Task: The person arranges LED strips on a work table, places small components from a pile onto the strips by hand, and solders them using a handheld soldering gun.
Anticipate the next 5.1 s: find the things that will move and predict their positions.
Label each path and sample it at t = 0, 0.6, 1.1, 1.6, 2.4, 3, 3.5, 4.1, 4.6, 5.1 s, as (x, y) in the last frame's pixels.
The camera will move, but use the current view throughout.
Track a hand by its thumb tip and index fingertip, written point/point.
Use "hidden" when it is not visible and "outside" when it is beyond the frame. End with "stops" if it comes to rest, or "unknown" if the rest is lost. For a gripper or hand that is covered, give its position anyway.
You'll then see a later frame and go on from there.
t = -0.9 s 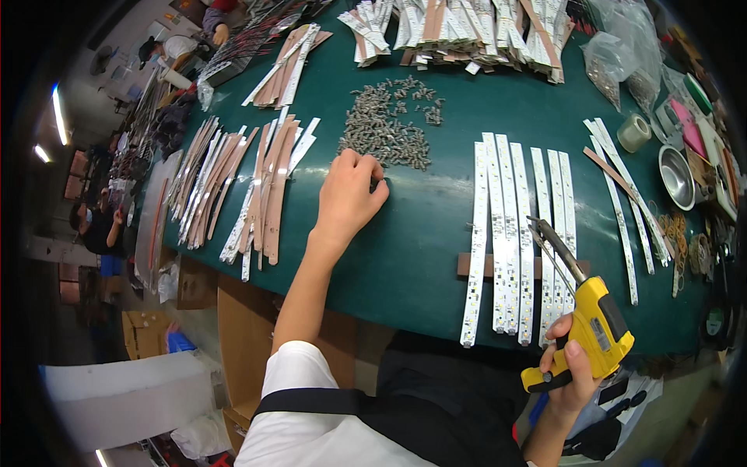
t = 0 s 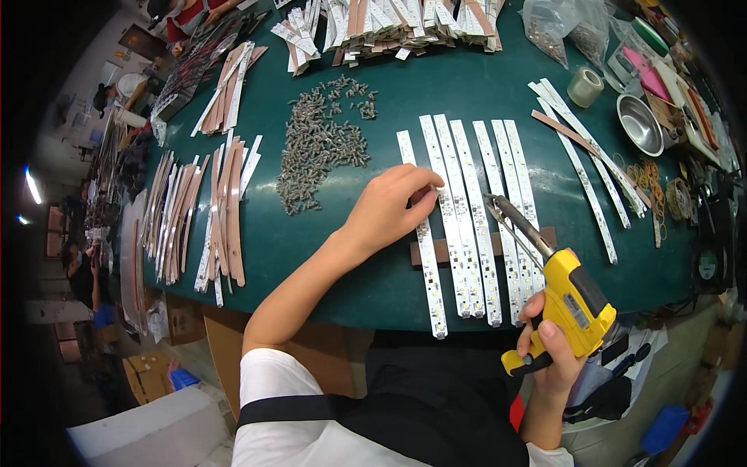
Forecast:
yellow soldering gun: (572, 301) (565, 296) (560, 291) (527, 270) (530, 273) (574, 284) (580, 282) (573, 288) (570, 286) (565, 284)
left hand: (432, 194)/(435, 188) (431, 198)/(434, 193) (433, 199)/(434, 195) (431, 201)/(430, 191) (431, 200)/(430, 192) (406, 198)/(405, 186) (325, 203)/(327, 195) (442, 194)/(447, 186) stops
right hand: (545, 324)/(563, 265) (534, 318)/(552, 259) (529, 312)/(548, 253) (497, 294)/(510, 244) (500, 295)/(508, 252) (546, 303)/(558, 255) (554, 302)/(568, 250) (545, 310)/(556, 260) (539, 309)/(550, 257) (535, 307)/(545, 256)

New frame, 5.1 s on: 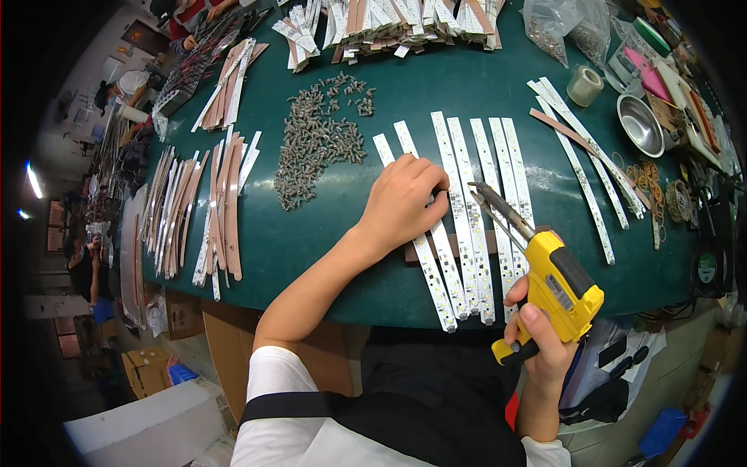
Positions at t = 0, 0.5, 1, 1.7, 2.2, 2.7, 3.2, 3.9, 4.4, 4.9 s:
yellow soldering gun: (559, 284) (561, 284) (541, 274) (539, 271) (549, 270) (583, 284) (588, 282) (585, 289) (586, 291) (579, 290)
left hand: (439, 194)/(440, 189) (441, 196)/(444, 190) (436, 196)/(438, 186) (437, 197)/(438, 190) (439, 196)/(439, 189) (401, 172)/(399, 165) (334, 159)/(332, 153) (446, 183)/(448, 174) (457, 197)/(454, 190) (458, 202)/(457, 194)
right hand: (528, 306)/(539, 255) (530, 306)/(543, 250) (508, 295)/(529, 239) (505, 292)/(523, 239) (513, 294)/(529, 241) (554, 303)/(570, 253) (560, 301)/(576, 253) (557, 308)/(569, 261) (557, 311)/(569, 264) (548, 311)/(561, 263)

